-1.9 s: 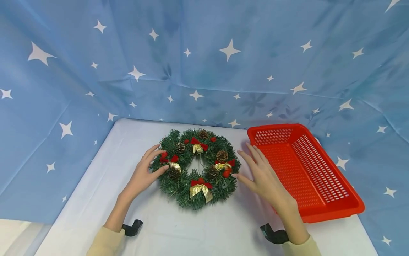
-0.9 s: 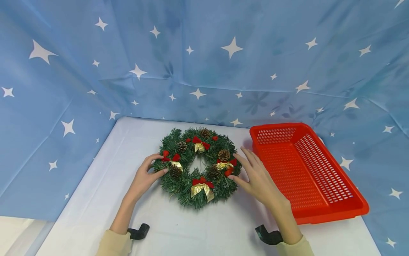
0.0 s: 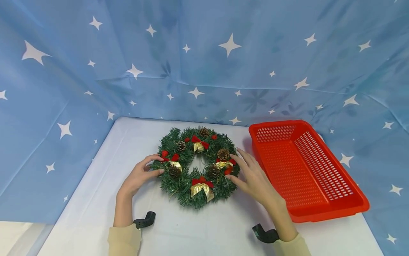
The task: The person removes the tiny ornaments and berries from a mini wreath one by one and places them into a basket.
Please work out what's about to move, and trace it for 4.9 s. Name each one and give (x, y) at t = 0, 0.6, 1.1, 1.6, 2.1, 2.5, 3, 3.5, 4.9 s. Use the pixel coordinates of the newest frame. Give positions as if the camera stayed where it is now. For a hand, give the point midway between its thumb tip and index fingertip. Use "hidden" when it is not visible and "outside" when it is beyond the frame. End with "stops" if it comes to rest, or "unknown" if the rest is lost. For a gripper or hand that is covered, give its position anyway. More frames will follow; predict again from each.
small brown pine cone: (224, 154) (224, 154) (224, 154) (224, 154) (222, 154) (222, 155) (223, 154) (226, 152) (237, 150)
right hand: (233, 166) (230, 165) (231, 159) (225, 154) (225, 154) (223, 155) (225, 154) (227, 153) (238, 150)

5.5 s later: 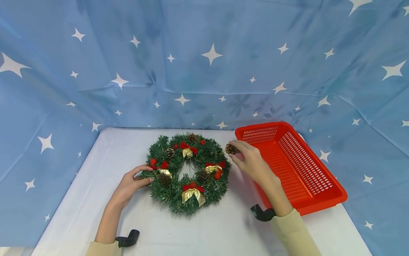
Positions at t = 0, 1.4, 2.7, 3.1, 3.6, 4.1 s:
small brown pine cone: (231, 149) (247, 140) (255, 137) (254, 141) (252, 144) (250, 145)
right hand: (233, 149) (248, 140) (254, 139) (254, 142) (251, 145) (249, 147)

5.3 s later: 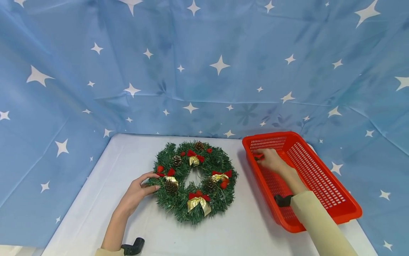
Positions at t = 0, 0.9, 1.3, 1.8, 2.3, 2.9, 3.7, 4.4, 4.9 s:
right hand: (259, 158) (259, 157) (259, 158) (259, 156) (252, 159) (239, 167) (225, 177) (214, 182) (210, 184)

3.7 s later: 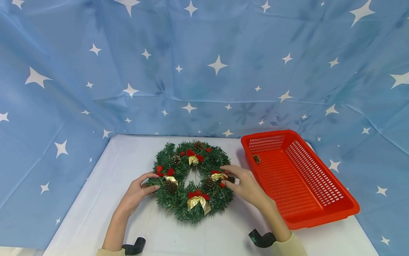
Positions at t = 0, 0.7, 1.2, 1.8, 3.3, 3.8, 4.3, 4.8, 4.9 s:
small brown pine cone: (208, 185) (208, 185) (208, 185) (209, 185) (219, 176) (224, 172) (229, 169) (236, 165) (236, 165)
right hand: (224, 176) (213, 181) (210, 183) (209, 185) (218, 177) (223, 174) (229, 170) (235, 167) (235, 167)

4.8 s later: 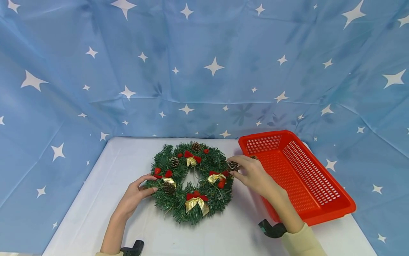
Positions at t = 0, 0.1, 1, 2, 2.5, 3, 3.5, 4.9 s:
small brown pine cone: (233, 166) (234, 166) (247, 161) (259, 156) (262, 157) (262, 159) (259, 162) (257, 165)
right hand: (233, 168) (233, 167) (246, 161) (260, 156) (263, 157) (262, 159) (259, 164) (259, 166)

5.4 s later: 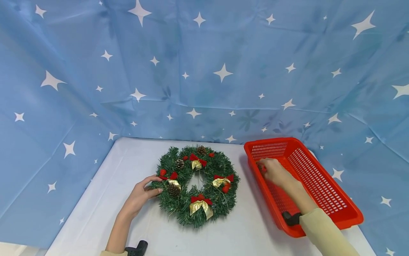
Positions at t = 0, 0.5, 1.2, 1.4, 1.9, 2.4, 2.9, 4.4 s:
right hand: (264, 168) (260, 161) (253, 156) (250, 155) (242, 154) (234, 154) (227, 153) (207, 149)

